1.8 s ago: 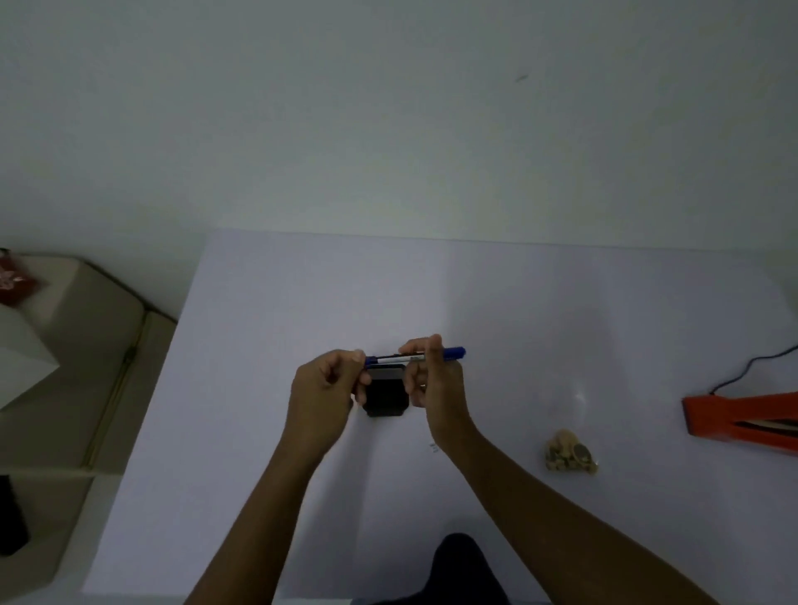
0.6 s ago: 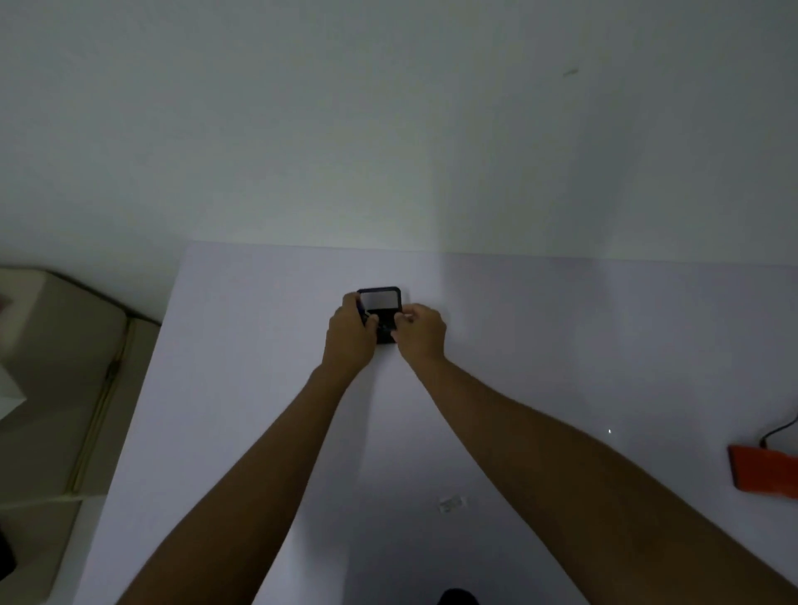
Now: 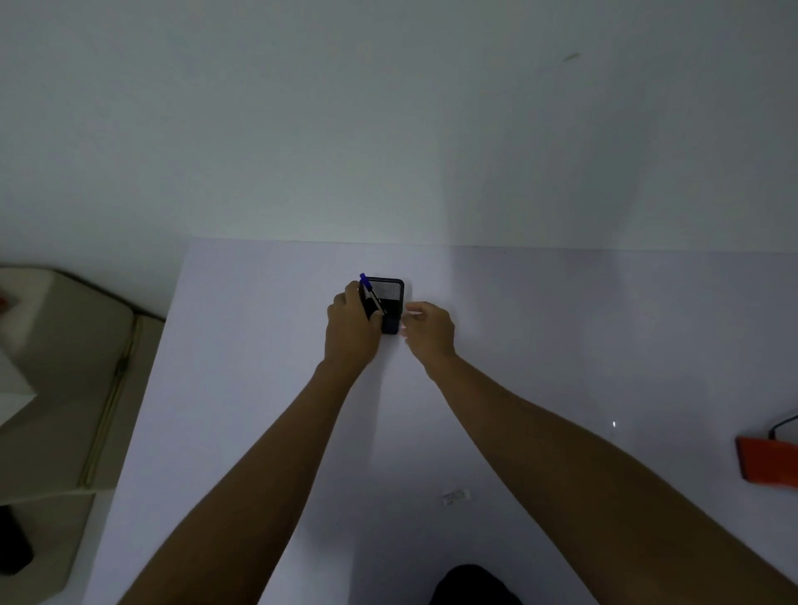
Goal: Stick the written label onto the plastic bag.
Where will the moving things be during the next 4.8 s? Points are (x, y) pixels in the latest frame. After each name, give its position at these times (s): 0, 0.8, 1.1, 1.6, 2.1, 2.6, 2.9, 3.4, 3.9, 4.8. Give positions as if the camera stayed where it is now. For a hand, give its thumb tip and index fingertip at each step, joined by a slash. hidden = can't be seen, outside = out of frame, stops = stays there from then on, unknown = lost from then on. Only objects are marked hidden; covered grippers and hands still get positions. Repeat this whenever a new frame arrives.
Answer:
small white written label: (455, 496) hidden hidden (471, 505) (471, 506) (470, 503) (506, 502) (646, 505) (626, 471) (611, 462)
left hand: (374, 314)/(358, 288) (458, 505)/(466, 483) (462, 501)/(463, 473) (447, 498)/(453, 496) (454, 493)/(455, 498) (457, 490)/(455, 499) (475, 484)/(486, 485) (610, 486)/(601, 479) (599, 461)/(593, 478) (585, 471)/(586, 482)
right hand: (408, 318)/(404, 313) (496, 501)/(487, 490) (493, 511)/(482, 500) (476, 508)/(471, 497) (481, 504)/(468, 493) (474, 503)/(466, 495) (518, 489)/(499, 491) (634, 499)/(624, 505) (613, 471)/(617, 483) (598, 462)/(610, 475)

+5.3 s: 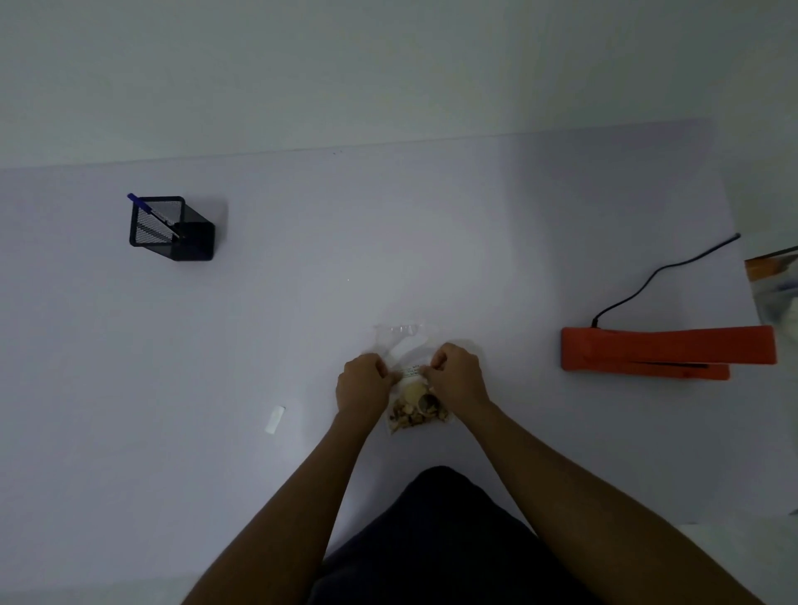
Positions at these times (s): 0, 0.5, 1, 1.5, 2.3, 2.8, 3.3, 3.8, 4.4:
small white written label: (410, 371) (412, 370) (413, 370) (411, 370) (408, 372) (398, 352) (383, 241) (381, 230) (381, 230)
clear plastic bag of tan pieces: (413, 385) (413, 385) (413, 385) (413, 385) (410, 386) (401, 364) (384, 253) (382, 243) (382, 245)
left hand: (398, 373)/(384, 380) (415, 362)/(387, 372) (397, 365)/(383, 377) (396, 367)/(383, 375) (387, 370)/(386, 374) (385, 379)/(370, 373) (365, 274)/(353, 263) (366, 256)/(342, 260) (520, 321)/(488, 309)
right hand: (422, 368)/(436, 370) (414, 361)/(434, 366) (431, 358)/(439, 363) (428, 359)/(436, 363) (423, 360)/(435, 365) (431, 376)/(434, 368) (410, 275)/(413, 261) (410, 259)/(417, 247) (521, 371)/(520, 362)

